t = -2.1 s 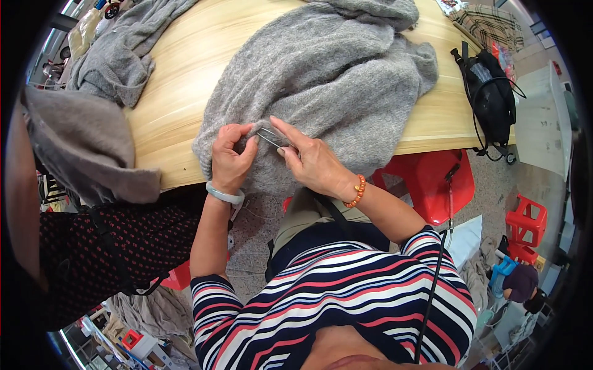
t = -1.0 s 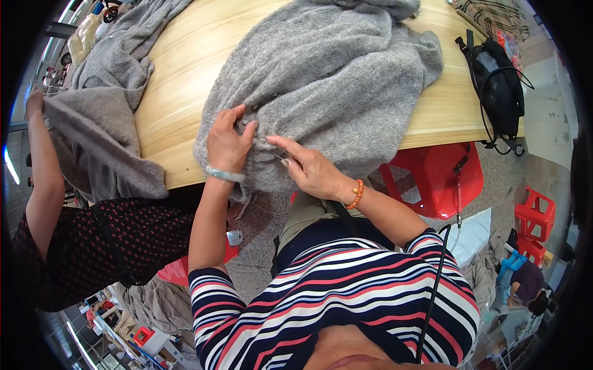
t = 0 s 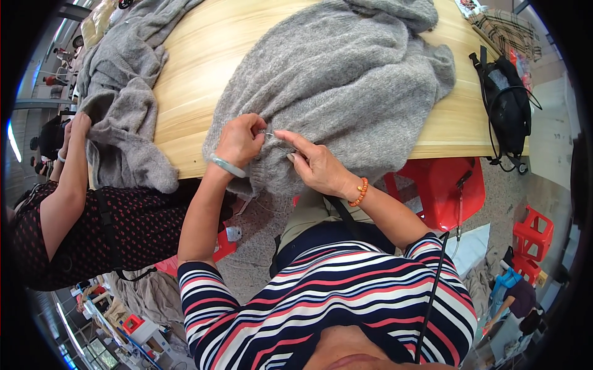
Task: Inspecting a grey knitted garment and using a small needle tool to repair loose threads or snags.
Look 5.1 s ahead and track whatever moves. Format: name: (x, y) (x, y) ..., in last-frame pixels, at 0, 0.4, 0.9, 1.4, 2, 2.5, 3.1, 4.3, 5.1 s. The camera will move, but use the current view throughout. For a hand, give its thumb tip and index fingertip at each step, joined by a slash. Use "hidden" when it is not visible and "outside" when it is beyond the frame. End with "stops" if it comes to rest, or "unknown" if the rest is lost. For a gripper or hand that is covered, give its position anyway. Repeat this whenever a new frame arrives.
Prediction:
left hand: (261, 137)/(260, 128) (263, 141)/(265, 128) (262, 140)/(259, 113) (261, 132)/(260, 113) (268, 135)/(263, 113) (276, 148)/(272, 131) (265, 143)/(264, 137) (259, 132)/(259, 132) (275, 145)/(269, 137)
right hand: (294, 158)/(279, 131) (292, 155)/(275, 129) (295, 155)/(274, 132) (294, 150)/(286, 123) (300, 150)/(286, 133) (304, 155)/(298, 134) (303, 157)/(297, 138) stops

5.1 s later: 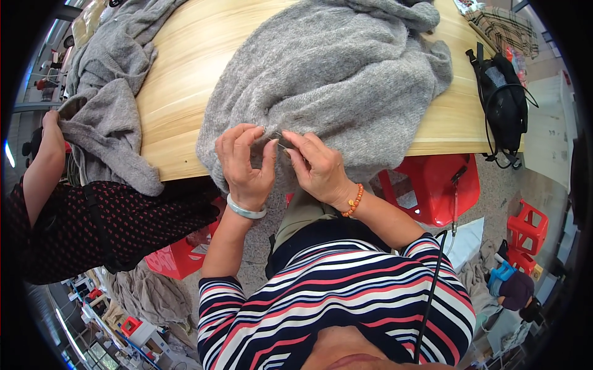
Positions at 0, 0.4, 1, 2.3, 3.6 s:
grey knitted garment: (324, 91) (323, 82) (311, 78) (330, 94) (329, 87)
small metal needle tool: (283, 144) (276, 140) (276, 132) (268, 131) (279, 134)
left hand: (269, 141)/(262, 133) (264, 132)/(262, 127) (261, 126)/(257, 119) (253, 124)/(253, 123) (267, 125)/(263, 128)
right hand: (291, 154)/(288, 133) (285, 149)/(281, 131) (284, 142)/(277, 125) (290, 149)/(278, 126) (302, 149)/(292, 133)

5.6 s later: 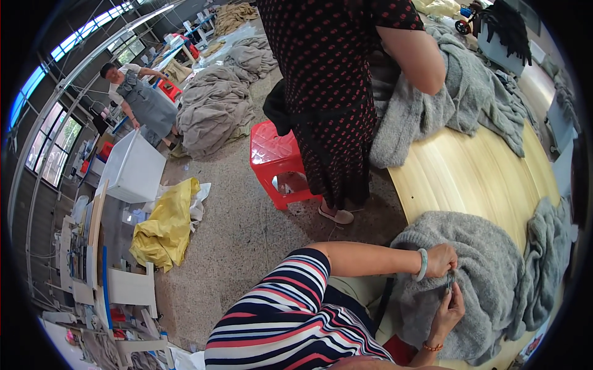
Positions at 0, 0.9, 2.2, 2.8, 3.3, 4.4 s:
grey knitted garment: (468, 277) (471, 294) (470, 294) (469, 279) (466, 279) (470, 294)
left hand: (447, 268)/(450, 269) (440, 260)/(442, 258) (441, 259)/(442, 258) (446, 269)/(446, 269) (447, 270)/(446, 271) (440, 264)/(441, 263)
right hand: (450, 293)/(455, 283) (443, 290)/(450, 281) (444, 289)/(450, 282) (450, 295)/(455, 286) (447, 296)/(451, 288) (439, 295)/(443, 287)

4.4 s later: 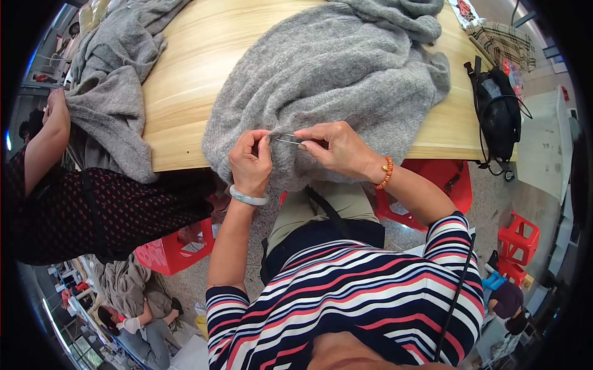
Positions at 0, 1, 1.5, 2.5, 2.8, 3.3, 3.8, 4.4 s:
left hand: (267, 136)/(267, 134) (275, 132)/(274, 133) (265, 127)/(265, 128) (275, 128)/(273, 132) (275, 126)/(273, 128) (277, 124)/(275, 127) (276, 123)/(273, 124) (279, 136)/(279, 134)
right hand: (307, 146)/(299, 137) (309, 152)/(299, 139) (304, 154)/(296, 138) (315, 157)/(302, 136) (314, 150)/(299, 132) (315, 147)/(304, 132) (310, 143)/(304, 130) (315, 145)/(310, 132)

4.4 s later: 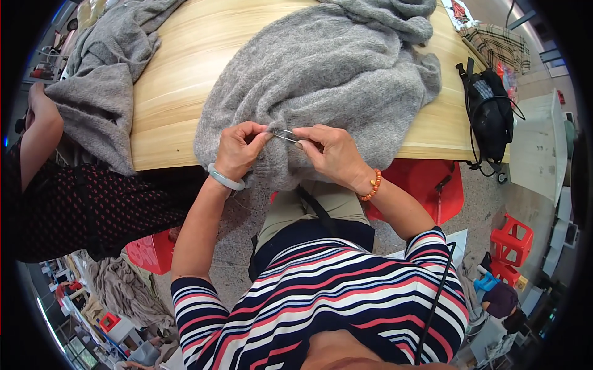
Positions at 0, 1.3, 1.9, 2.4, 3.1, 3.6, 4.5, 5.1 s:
grey knitted garment: (319, 96) (317, 98) (316, 99) (322, 96) (314, 96) (317, 98) (307, 87) (304, 91)
small metal needle tool: (286, 136) (279, 143) (325, 98) (293, 110) (279, 112) (273, 129) (275, 118) (279, 107)
left hand: (268, 135)/(268, 133) (264, 139)/(266, 141) (246, 153)/(247, 134) (270, 145)/(268, 129) (280, 147)/(278, 140) (277, 149)/(275, 151) (277, 139)/(277, 137) (271, 136)/(272, 135)
right hand: (303, 145)/(297, 132) (301, 148)/(289, 142) (325, 108)/(325, 88) (302, 123)/(299, 107) (281, 127)/(288, 134) (283, 145)/(289, 142) (284, 136)/(286, 136) (291, 124)/(291, 112)

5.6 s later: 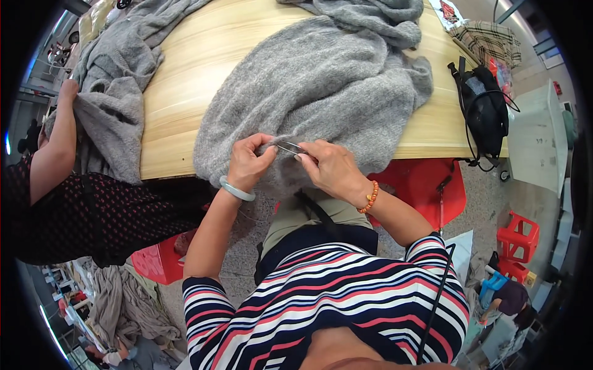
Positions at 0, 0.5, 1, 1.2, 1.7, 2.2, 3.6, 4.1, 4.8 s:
small metal needle tool: (290, 149) (285, 147) (297, 155) (293, 155) (284, 146) (282, 145) (274, 139) (273, 150) (284, 148)
left hand: (274, 148)/(275, 145) (272, 140)/(273, 141) (269, 144)/(266, 133) (264, 141)/(257, 124) (255, 133)/(251, 127) (266, 143)/(264, 132) (260, 137)/(258, 129) (263, 146)/(254, 131) (266, 139)/(262, 129)
right hand: (303, 159)/(301, 149) (297, 160)/(288, 123) (306, 167)/(297, 143) (304, 167)/(295, 143) (296, 159)/(285, 135) (288, 156)/(277, 136) (296, 154)/(278, 138) (290, 161)/(274, 142) (296, 159)/(280, 140)

